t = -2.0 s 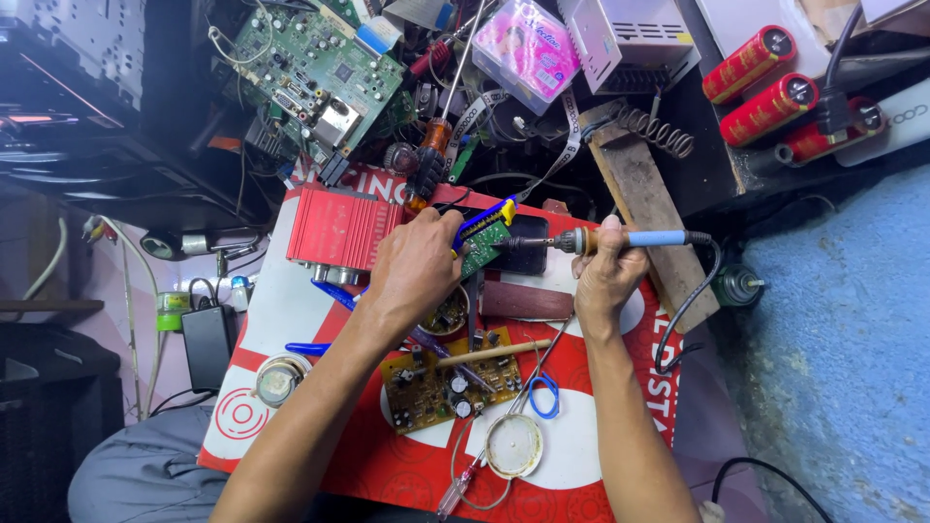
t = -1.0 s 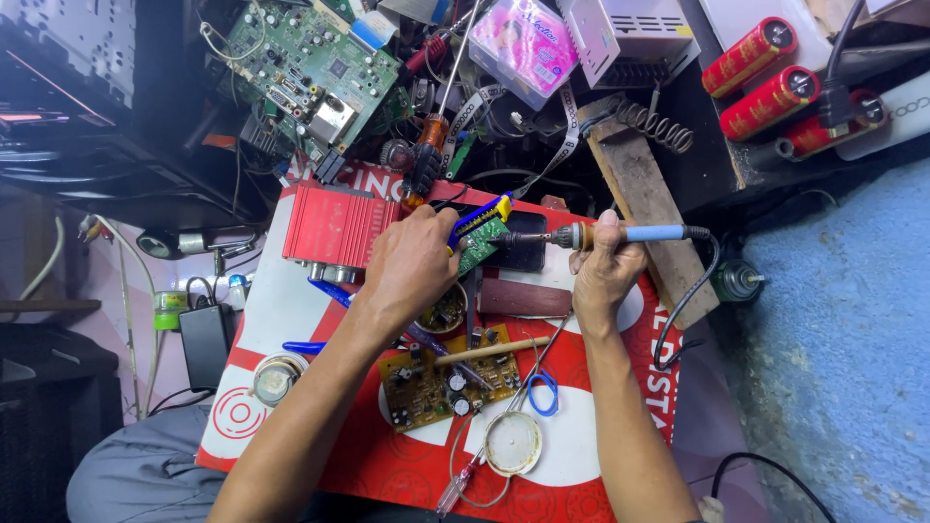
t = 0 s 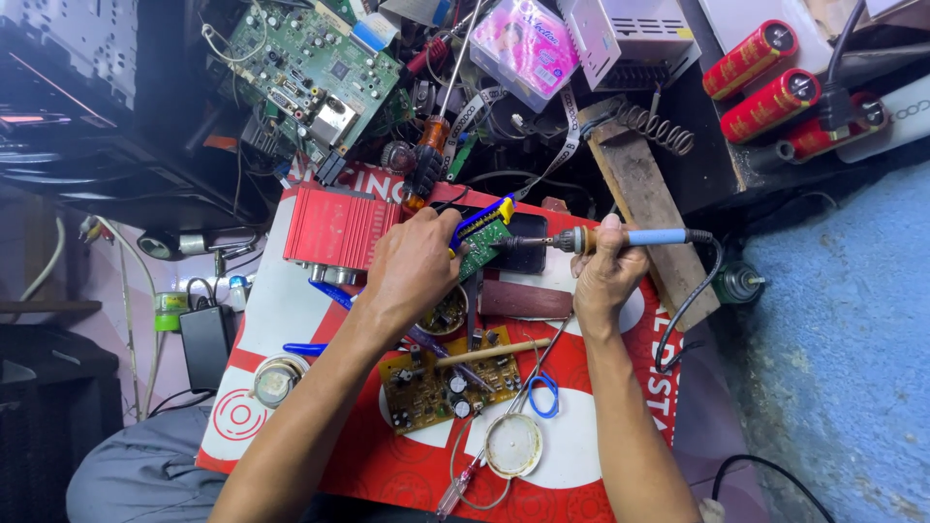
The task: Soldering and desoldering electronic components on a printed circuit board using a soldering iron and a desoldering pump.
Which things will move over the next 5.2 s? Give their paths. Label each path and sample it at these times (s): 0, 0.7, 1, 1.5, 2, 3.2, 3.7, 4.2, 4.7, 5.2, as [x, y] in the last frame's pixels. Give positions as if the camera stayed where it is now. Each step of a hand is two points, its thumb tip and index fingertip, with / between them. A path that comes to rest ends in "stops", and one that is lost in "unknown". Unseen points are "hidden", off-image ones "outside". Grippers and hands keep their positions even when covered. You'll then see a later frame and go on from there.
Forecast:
blue and yellow desoldering pump: [462, 230] [463, 227] [465, 227] [466, 228] [466, 228] [421, 172] [386, 170] [405, 181] [387, 186] [382, 185]
left hand: [461, 246]/[451, 239] [461, 247]/[450, 239] [461, 246]/[452, 236] [463, 246]/[454, 237] [463, 247]/[452, 238] [451, 200]/[439, 166] [424, 168]/[411, 156] [443, 182]/[428, 174] [317, 186]/[413, 199] [416, 194]/[421, 187]

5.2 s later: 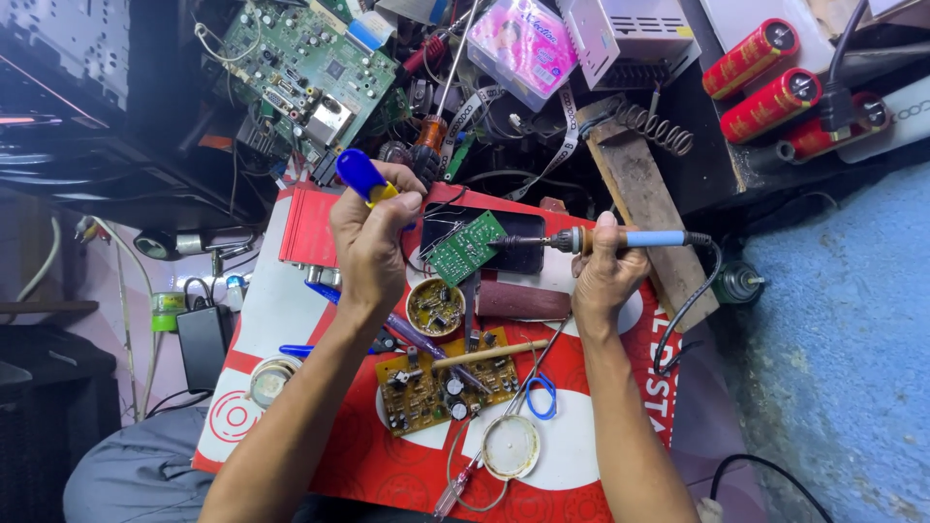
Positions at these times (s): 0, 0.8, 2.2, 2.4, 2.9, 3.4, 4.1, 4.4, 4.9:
blue and yellow desoldering pump: [378, 189] [397, 194] [363, 183] [376, 190] [375, 197] [402, 200] [408, 203] [397, 196] [439, 209]
left hand: [412, 198]/[417, 190] [431, 188]/[423, 185] [396, 171]/[386, 171] [323, 194]/[404, 200] [408, 202]/[418, 198] [446, 196]/[430, 191] [447, 198]/[433, 199] [447, 191]/[425, 187] [447, 224]/[435, 211]

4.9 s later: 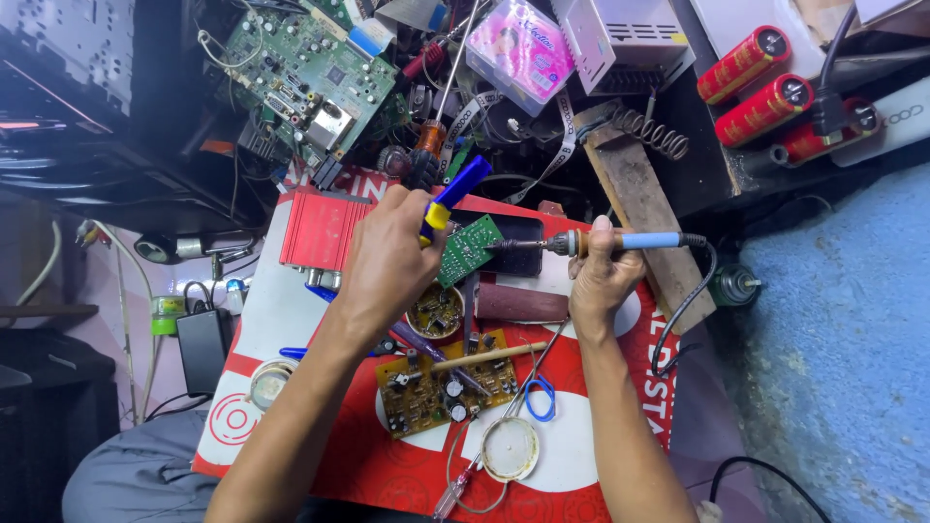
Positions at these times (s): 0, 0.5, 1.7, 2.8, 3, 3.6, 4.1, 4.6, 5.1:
blue and yellow desoldering pump: [437, 212] [436, 213] [469, 242] [455, 231] [468, 240] [476, 244] stops
left hand: [445, 227]/[434, 214] [432, 232]/[428, 223] [462, 259]/[458, 247] [452, 249]/[454, 230] [454, 260]/[466, 238] [454, 264]/[466, 242] [459, 270]/[468, 246] stops

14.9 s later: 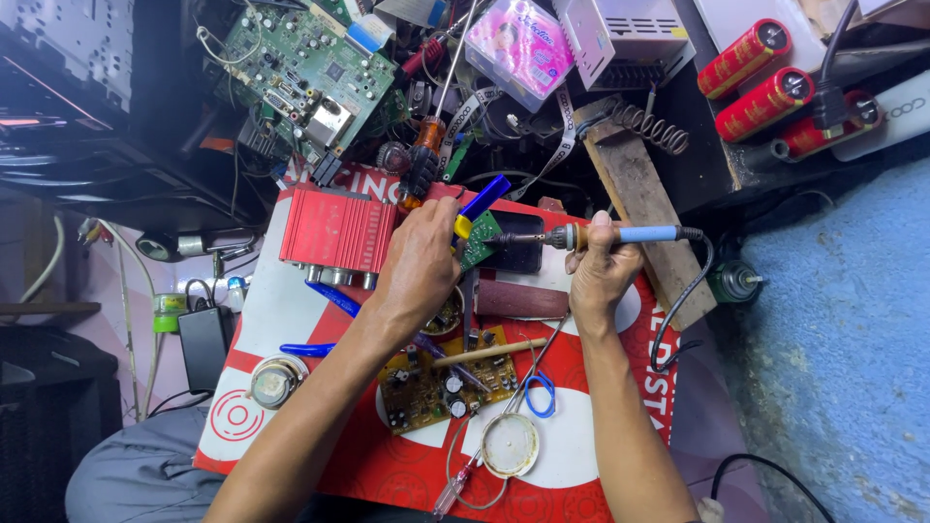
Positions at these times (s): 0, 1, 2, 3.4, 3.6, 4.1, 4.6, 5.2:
left hand: [457, 243]/[457, 218] [457, 243]/[457, 218] [449, 238]/[450, 212] [454, 245]/[442, 235] stops

